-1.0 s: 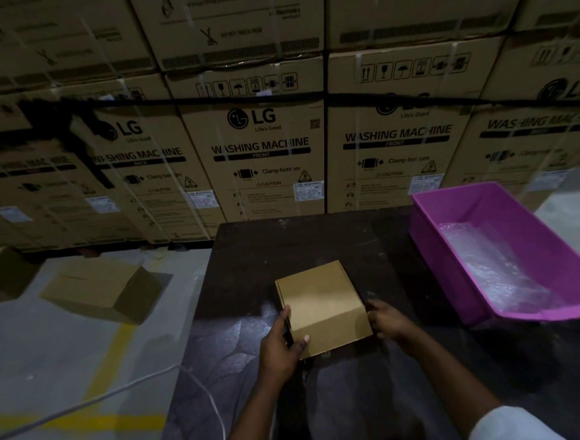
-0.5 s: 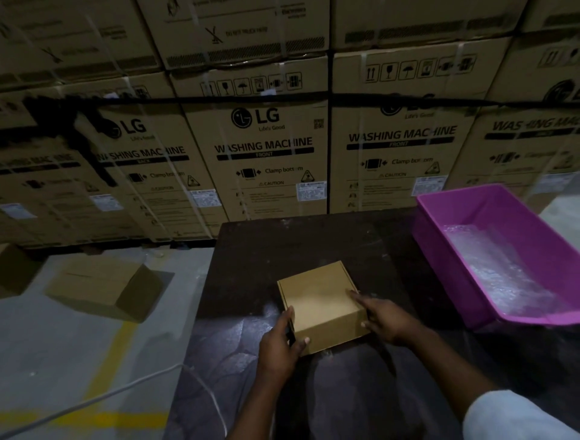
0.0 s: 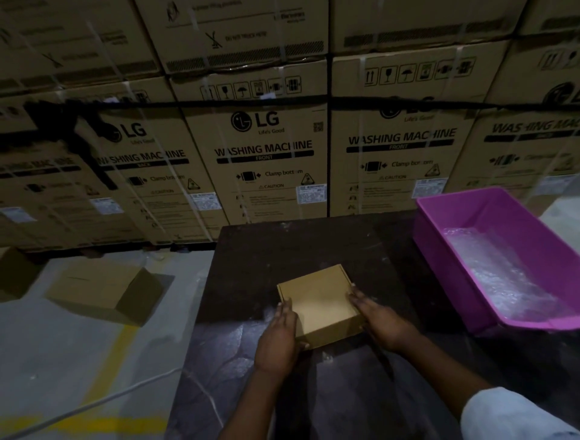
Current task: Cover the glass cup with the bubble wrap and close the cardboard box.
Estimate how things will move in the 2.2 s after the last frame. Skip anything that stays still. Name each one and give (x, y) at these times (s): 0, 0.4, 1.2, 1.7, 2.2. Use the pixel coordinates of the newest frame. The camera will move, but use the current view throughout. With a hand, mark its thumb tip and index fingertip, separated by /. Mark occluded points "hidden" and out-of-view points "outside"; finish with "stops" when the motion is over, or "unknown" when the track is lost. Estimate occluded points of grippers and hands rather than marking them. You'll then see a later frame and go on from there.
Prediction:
left hand: (308, 337)/(294, 301) (301, 332)/(300, 301) (299, 320)/(310, 295) (298, 321)/(309, 293) (304, 320)/(307, 294)
right hand: (359, 322)/(346, 291) (364, 319)/(347, 291) (352, 320)/(340, 285) (351, 319)/(341, 285) (356, 326)/(346, 303)

